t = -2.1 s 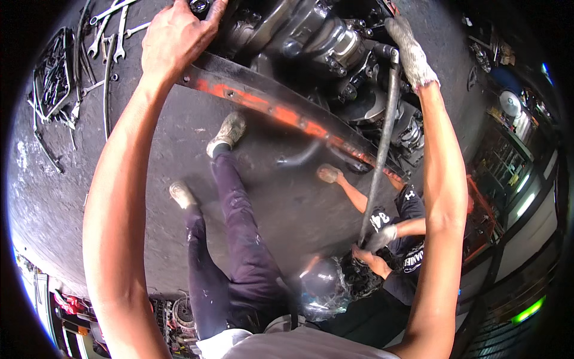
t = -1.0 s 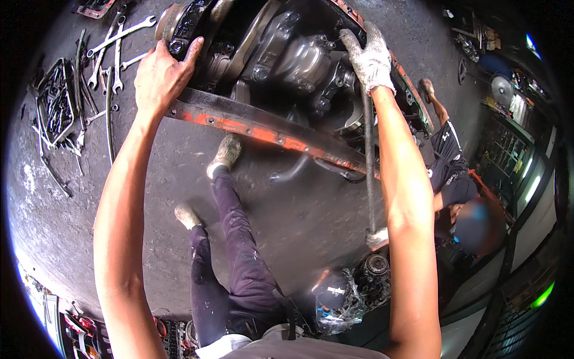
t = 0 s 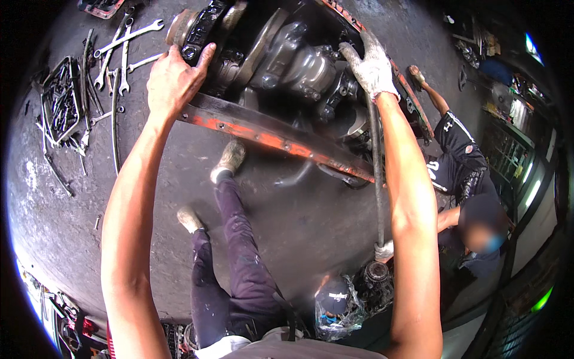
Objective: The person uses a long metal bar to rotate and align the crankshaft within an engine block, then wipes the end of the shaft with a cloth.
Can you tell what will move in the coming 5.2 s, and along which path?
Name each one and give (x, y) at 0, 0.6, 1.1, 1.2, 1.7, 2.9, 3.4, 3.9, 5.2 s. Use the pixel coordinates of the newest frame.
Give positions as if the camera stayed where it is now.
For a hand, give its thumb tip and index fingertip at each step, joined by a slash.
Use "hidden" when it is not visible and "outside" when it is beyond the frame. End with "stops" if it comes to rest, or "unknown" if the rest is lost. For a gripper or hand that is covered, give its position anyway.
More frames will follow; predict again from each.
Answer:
long metal bar: (378, 166) hidden hidden hidden hidden hidden hidden hidden outside

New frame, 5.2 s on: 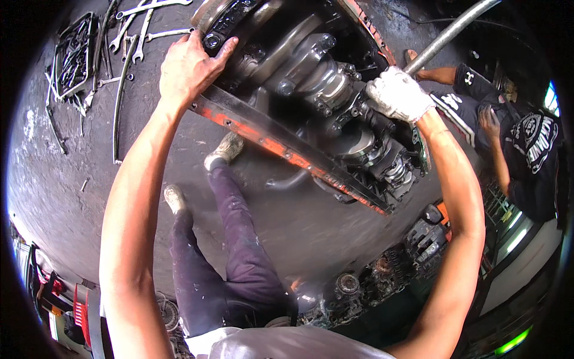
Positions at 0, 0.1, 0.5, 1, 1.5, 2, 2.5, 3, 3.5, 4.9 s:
long metal bar: (446, 38) (452, 31) (458, 32) (405, 139) (328, 135) (330, 216) (289, 226) (264, 234) (244, 217) (230, 207)
left hand: (235, 43)/(201, 40) (235, 42)/(201, 41) (243, 41)/(209, 39) (240, 44)/(205, 44) (243, 47)/(212, 41) (242, 47)/(210, 44) (241, 51)/(206, 46) (244, 55)/(210, 48) (244, 56)/(208, 49) (245, 49)/(213, 39)
right hand: (375, 99)/(381, 93) (377, 98)/(382, 93) (382, 106)/(386, 95) (278, 194)/(258, 175) (293, 127)/(313, 111) (327, 112)/(327, 117) (319, 107)/(320, 111) (303, 116)/(304, 121) (291, 114)/(293, 116) (314, 159)/(319, 152)

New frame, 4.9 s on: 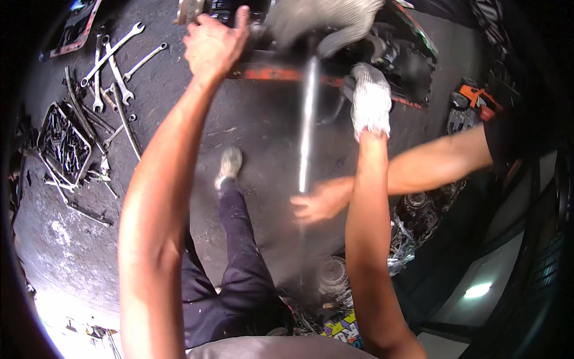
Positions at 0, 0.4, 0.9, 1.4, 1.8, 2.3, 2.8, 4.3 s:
long metal bar: (306, 148) (283, 188) (260, 195) (261, 175) (270, 174) (255, 187) (261, 181) (255, 198)
left hand: (245, 10)/(204, 21) (276, 231)/(267, 214) (282, 268)/(282, 273) (297, 278)/(291, 280) (307, 261)/(295, 265) (303, 268)/(295, 275) (304, 259)/(300, 263) (312, 258)/(307, 265)
right hand: (357, 69)/(355, 64) (310, 252)/(315, 237) (285, 256)/(276, 253) (289, 251)/(289, 248) (299, 234)/(300, 230) (297, 245)/(296, 241) (309, 253)/(304, 252) (318, 251)/(313, 250)

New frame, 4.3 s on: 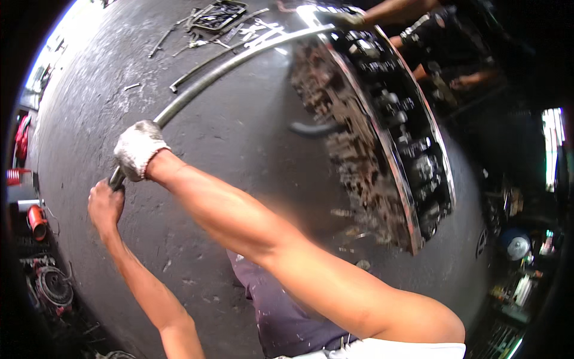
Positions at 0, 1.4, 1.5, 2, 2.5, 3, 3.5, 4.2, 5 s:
long metal bar: (206, 79) (226, 78) (227, 82) (209, 42) (206, 85) (219, 92) (220, 88) (209, 79) (234, 87)
left hand: (114, 188)/(105, 182) (130, 158)/(127, 155) (135, 166)/(130, 166) (99, 164)/(95, 162) (112, 187)/(110, 187) (132, 174)/(126, 170) (123, 183)/(117, 181) (113, 185)/(107, 178) (126, 180)/(125, 177)
right hand: (131, 166)/(132, 162) (144, 152)/(144, 146) (148, 158)/(148, 154) (112, 151)/(113, 150) (126, 177)/(126, 174) (140, 160)/(143, 160) (133, 169)/(135, 168) (127, 170)/(128, 167) (137, 164)/(143, 163)

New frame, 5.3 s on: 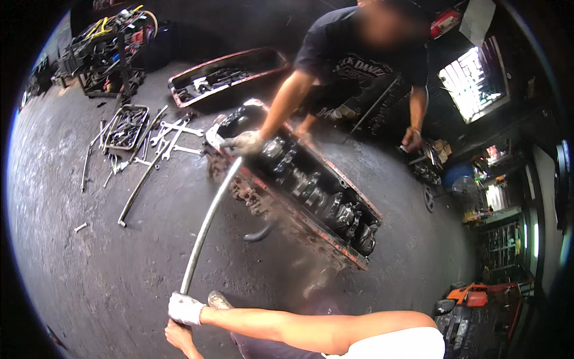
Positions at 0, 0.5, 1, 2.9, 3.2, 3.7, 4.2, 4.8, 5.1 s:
long metal bar: (205, 226) (207, 234) (198, 233) (198, 245) (197, 230) (211, 213) (210, 216) (220, 201) (219, 199)
left hand: (180, 324)/(176, 323) (188, 321)/(177, 322) (177, 325)/(168, 325) (217, 169)/(215, 164) (216, 106)/(219, 105) (278, 148)/(279, 145) (267, 163)/(265, 156) (263, 170)/(255, 163) (261, 171)/(254, 164)
right hand: (178, 316)/(182, 315) (209, 303)/(205, 295) (172, 314)/(175, 313) (173, 301)/(177, 302) (171, 293)/(174, 297) (178, 288)/(180, 291) (175, 294)/(178, 296) (202, 232)/(206, 232) (205, 226)/(207, 227)

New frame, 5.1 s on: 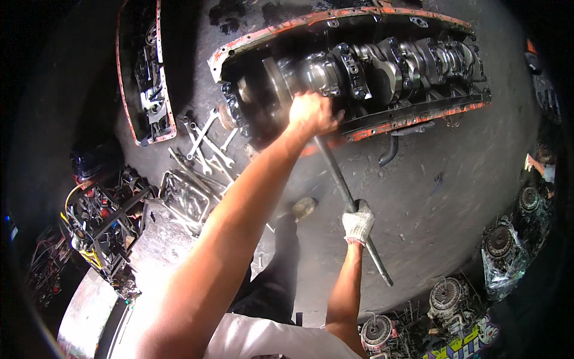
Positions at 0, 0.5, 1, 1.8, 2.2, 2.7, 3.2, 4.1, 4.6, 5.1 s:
long metal bar: (343, 187) (343, 188) (346, 192) (351, 216) (348, 201) (350, 199) hidden hidden hidden hidden
left hand: (342, 114)/(322, 111) (338, 109)/(321, 109) (338, 111)/(319, 113) (323, 105)/(309, 97) (334, 107)/(311, 104) (342, 98)/(326, 96) (265, 133)/(246, 143) (264, 122)/(241, 140) (270, 122)/(246, 138) (265, 123)/(244, 140)
right hand: (352, 208)/(354, 206) (349, 207)/(353, 206) (348, 207)/(353, 208) (344, 209)/(348, 202) (343, 206)/(349, 203) (318, 134)/(328, 131) (283, 94)/(314, 67) (274, 95)/(313, 64) (274, 95)/(315, 61) (274, 99)/(309, 63)

